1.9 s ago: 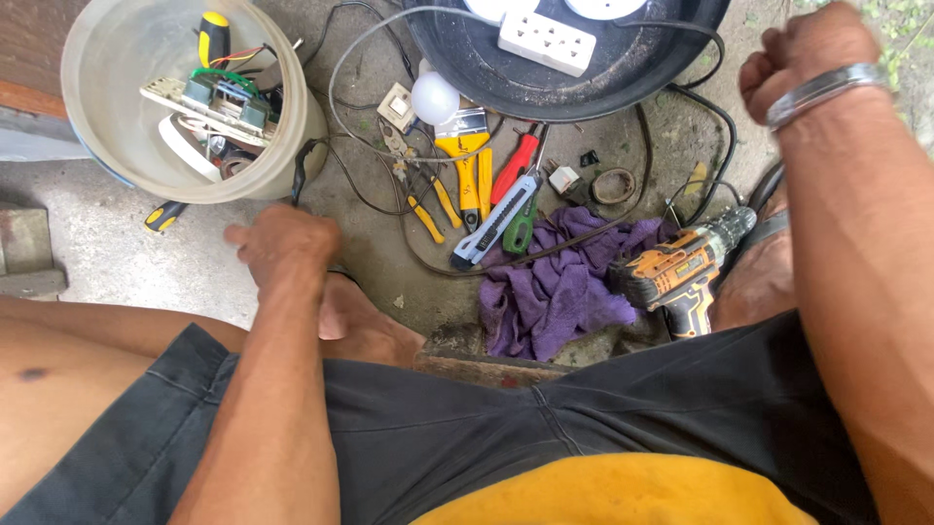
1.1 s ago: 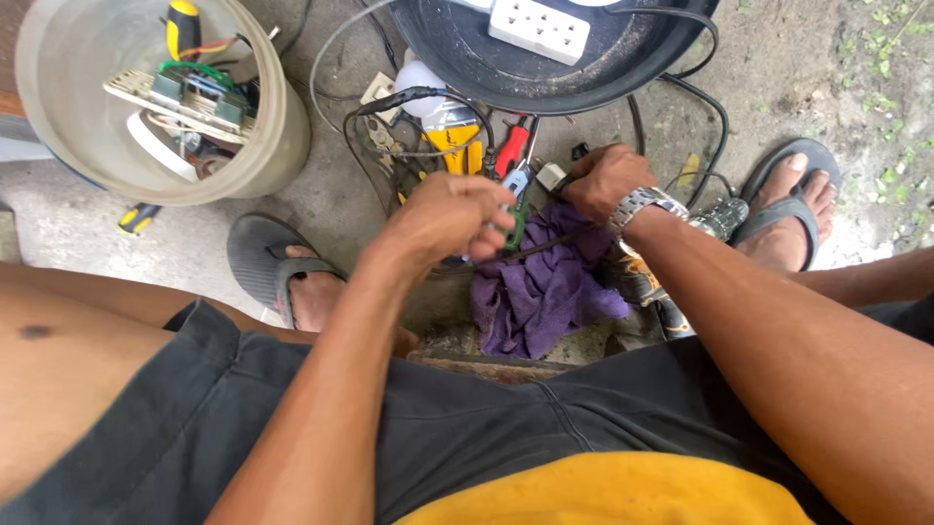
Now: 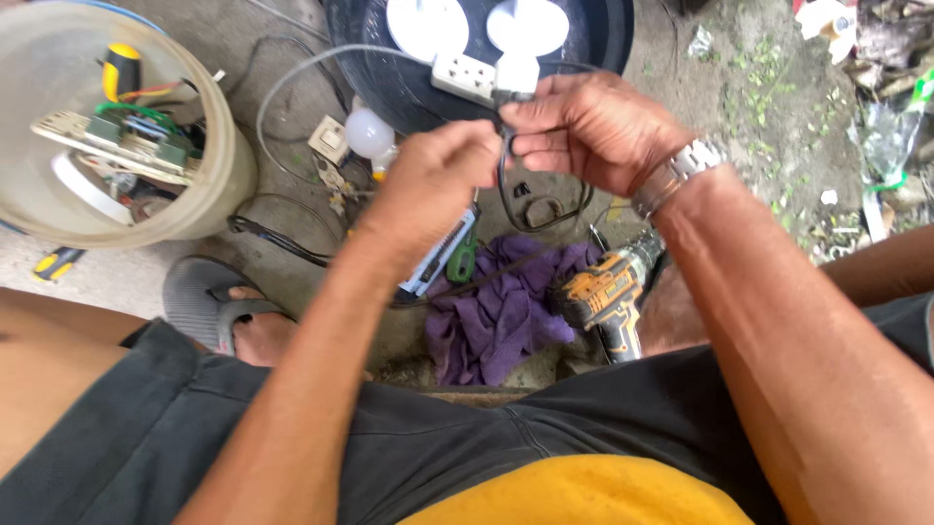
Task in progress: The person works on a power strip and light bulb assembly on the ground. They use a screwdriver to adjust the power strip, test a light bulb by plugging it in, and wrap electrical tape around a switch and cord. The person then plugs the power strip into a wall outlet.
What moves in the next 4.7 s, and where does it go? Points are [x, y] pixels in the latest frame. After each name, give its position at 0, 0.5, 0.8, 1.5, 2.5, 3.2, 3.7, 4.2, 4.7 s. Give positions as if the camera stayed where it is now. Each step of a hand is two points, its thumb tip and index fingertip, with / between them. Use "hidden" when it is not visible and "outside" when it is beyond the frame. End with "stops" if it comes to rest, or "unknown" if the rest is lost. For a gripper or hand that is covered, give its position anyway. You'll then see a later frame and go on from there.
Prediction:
white power strip: [473, 79] [473, 79] [473, 79] [475, 80] [500, 52] [496, 45] [492, 57] [506, 31] [498, 50]
black corded plug with white adapter: [514, 82] [459, 54] [475, 64] [473, 97] [482, 72] [490, 65] [489, 77] [494, 62] [497, 77]
left hand: [491, 144]/[507, 156] [451, 90]/[445, 100] [457, 88]/[452, 87] [463, 118]/[452, 103] [466, 84]/[451, 96] [465, 85]/[453, 91] [468, 95]/[453, 105] [470, 89]/[459, 99] [478, 98]/[469, 104]
right hand: [511, 108]/[518, 109] [521, 77]/[540, 65] [509, 120]/[546, 79] [497, 122]/[528, 82] [533, 102]/[550, 51] [531, 101]/[553, 55] [531, 112]/[554, 68] [545, 100]/[567, 47] [544, 116]/[555, 64]

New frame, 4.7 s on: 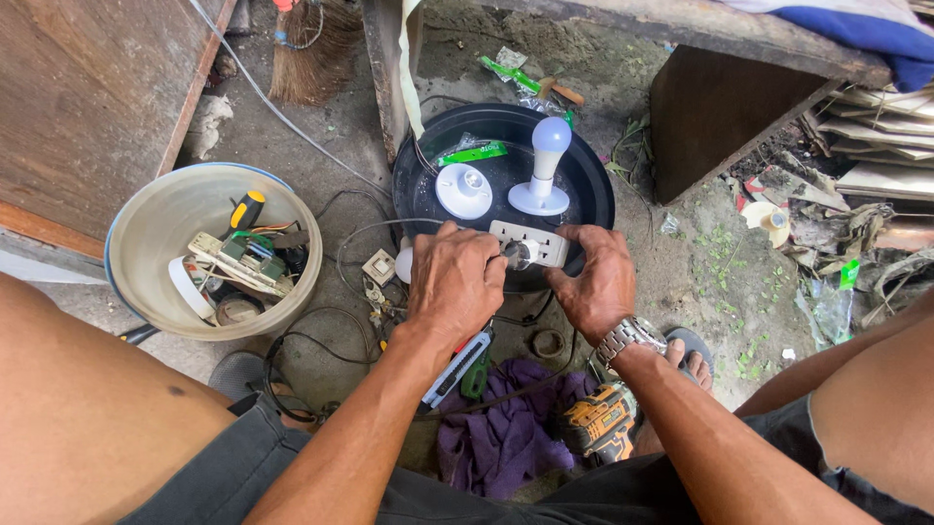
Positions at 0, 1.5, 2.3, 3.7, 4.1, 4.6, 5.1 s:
white power strip: [528, 244] [519, 258] [512, 258] stops
right hand: [550, 275]/[562, 237] [541, 282]/[548, 244] [535, 284]/[545, 249] [544, 283]/[549, 240] [538, 283]/[546, 245] stops

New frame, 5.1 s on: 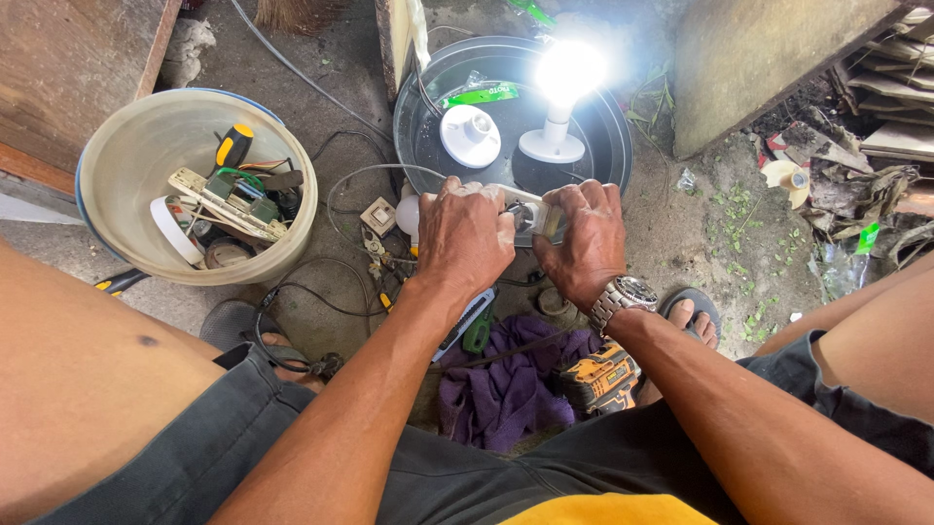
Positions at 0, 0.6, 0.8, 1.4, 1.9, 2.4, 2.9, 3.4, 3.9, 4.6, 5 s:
white power strip: [522, 211] [523, 208] [523, 207] [491, 197] [481, 202] [485, 203] [489, 200] [501, 197] [509, 200] [508, 208] [523, 205]
black corded plug with white adapter: [521, 217] [520, 214] [520, 213] [490, 208] [485, 218] [489, 218] [492, 212] [504, 205] [512, 210] [509, 218] [488, 202]
left hand: [505, 219]/[497, 216] [513, 219]/[499, 215] [512, 218]/[497, 216] [480, 217]/[468, 219] [469, 225]/[461, 227] [472, 226]/[464, 231] [466, 216]/[464, 221] [476, 212]/[477, 214] [484, 212]/[488, 214] [497, 223]/[484, 230] [475, 214]/[466, 224]
right hand: [541, 243]/[552, 202] [543, 240]/[553, 201] [543, 240]/[554, 199] [529, 216]/[553, 199] [606, 108]/[566, 189] [563, 129]/[555, 202] [601, 189]/[585, 203] [519, 250]/[544, 181] [523, 234]/[537, 193] [529, 243]/[540, 203] [545, 237]/[559, 203]

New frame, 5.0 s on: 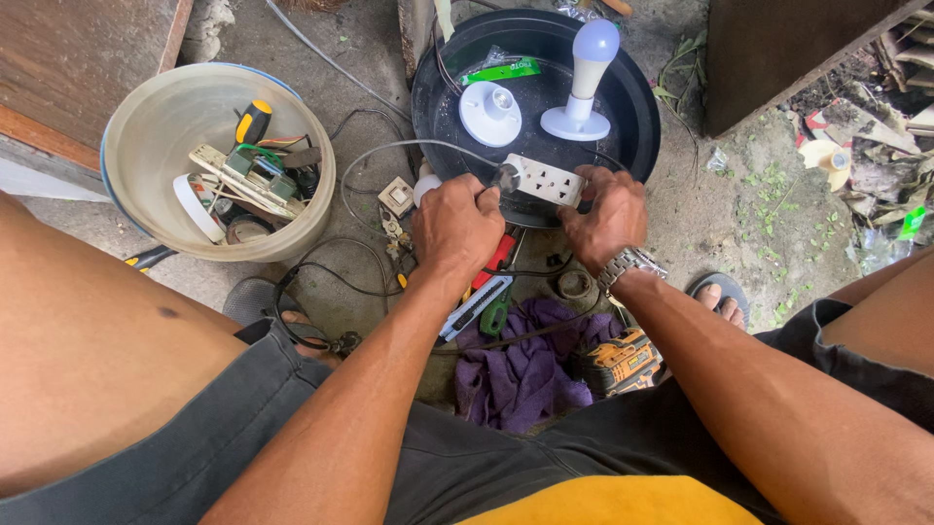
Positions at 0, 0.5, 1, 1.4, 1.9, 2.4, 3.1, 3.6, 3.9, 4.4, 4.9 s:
black corded plug with white adapter: [506, 178] [495, 187] [495, 196] [495, 189] [493, 189] [492, 184] [487, 181] [487, 183] [481, 181] [531, 178] [511, 198]
left hand: [493, 189]/[484, 200] [480, 205]/[478, 208] [474, 230]/[477, 216] [473, 232]/[472, 224] [477, 243]/[470, 250] [462, 254]/[466, 252] [430, 234]/[437, 234] [433, 237]/[434, 237] [422, 232]/[422, 231] [405, 237]/[403, 231] [405, 250]/[393, 232]
right hand: [566, 214]/[581, 179] [585, 218]/[574, 204] [546, 217]/[547, 234] [515, 244]/[514, 256] [509, 252]/[500, 250] [482, 261]/[500, 277] [472, 261]/[469, 266] [474, 261]/[477, 244] [462, 272]/[468, 249] [494, 227]/[502, 238] [495, 267]/[497, 264]

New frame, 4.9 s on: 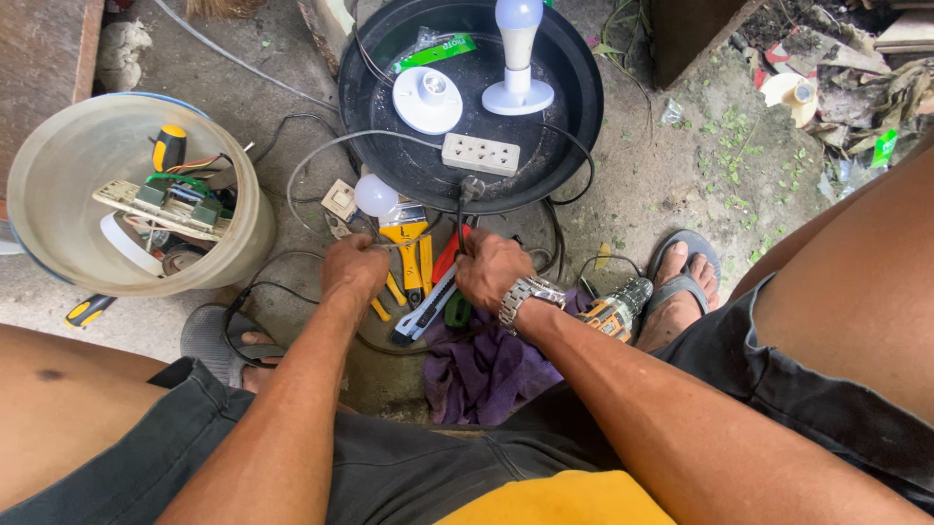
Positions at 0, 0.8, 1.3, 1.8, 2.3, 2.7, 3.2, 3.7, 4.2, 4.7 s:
white LED light bulb: [374, 194] [374, 194] [387, 194] [396, 197] [367, 186] [333, 161] [429, 134] [424, 120] [398, 131] [407, 166]
left hand: [376, 255]/[364, 238] [383, 221]/[356, 200] [398, 208]/[372, 172] [405, 214]/[383, 177] [367, 181]/[359, 164] [332, 124]/[320, 147] [344, 81]/[417, 110] [377, 74]/[407, 87] [389, 104]/[378, 92] [413, 126]/[382, 107]
right hand: [466, 261]/[468, 256] [473, 247]/[486, 244] [474, 242]/[476, 239] [476, 241]/[475, 244] [467, 240]/[467, 241] [484, 217]/[482, 213] [497, 81]/[474, 130] [473, 105]/[461, 110] [426, 180]/[444, 136] [523, 149]/[510, 159]

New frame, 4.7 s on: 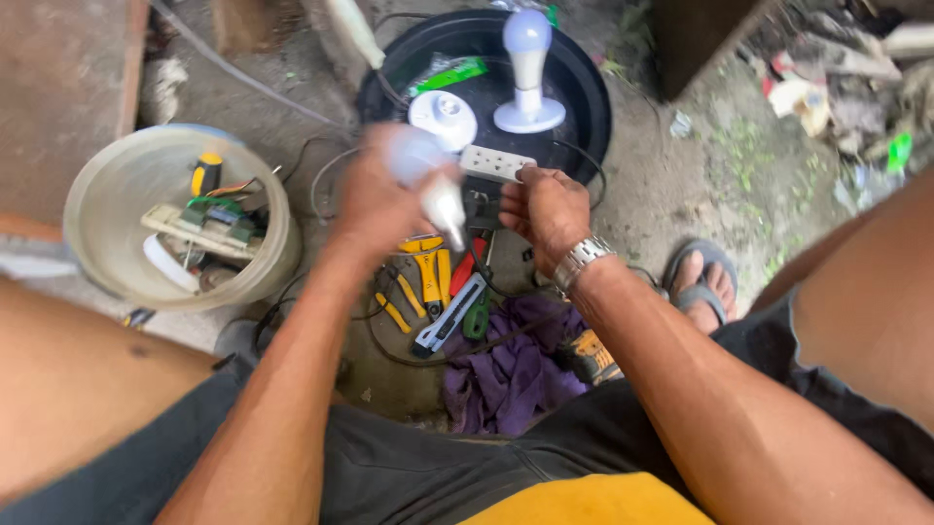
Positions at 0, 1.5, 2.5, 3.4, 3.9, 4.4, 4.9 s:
white LED light bulb: [429, 179] [493, 180] [497, 191] [500, 186] [513, 178] [494, 185] [470, 182]
left hand: [435, 145]/[407, 129] [475, 194]/[470, 169] [481, 193]/[474, 165] [498, 197]/[501, 157] [508, 190]/[520, 169] [479, 186]/[472, 187] [492, 209]/[462, 158]
right hand: [531, 169]/[520, 179] [544, 136]/[515, 142] [543, 163]/[493, 187] [533, 170]/[490, 174] [557, 159]/[501, 162] [513, 149]/[499, 149] [500, 165]/[485, 148]

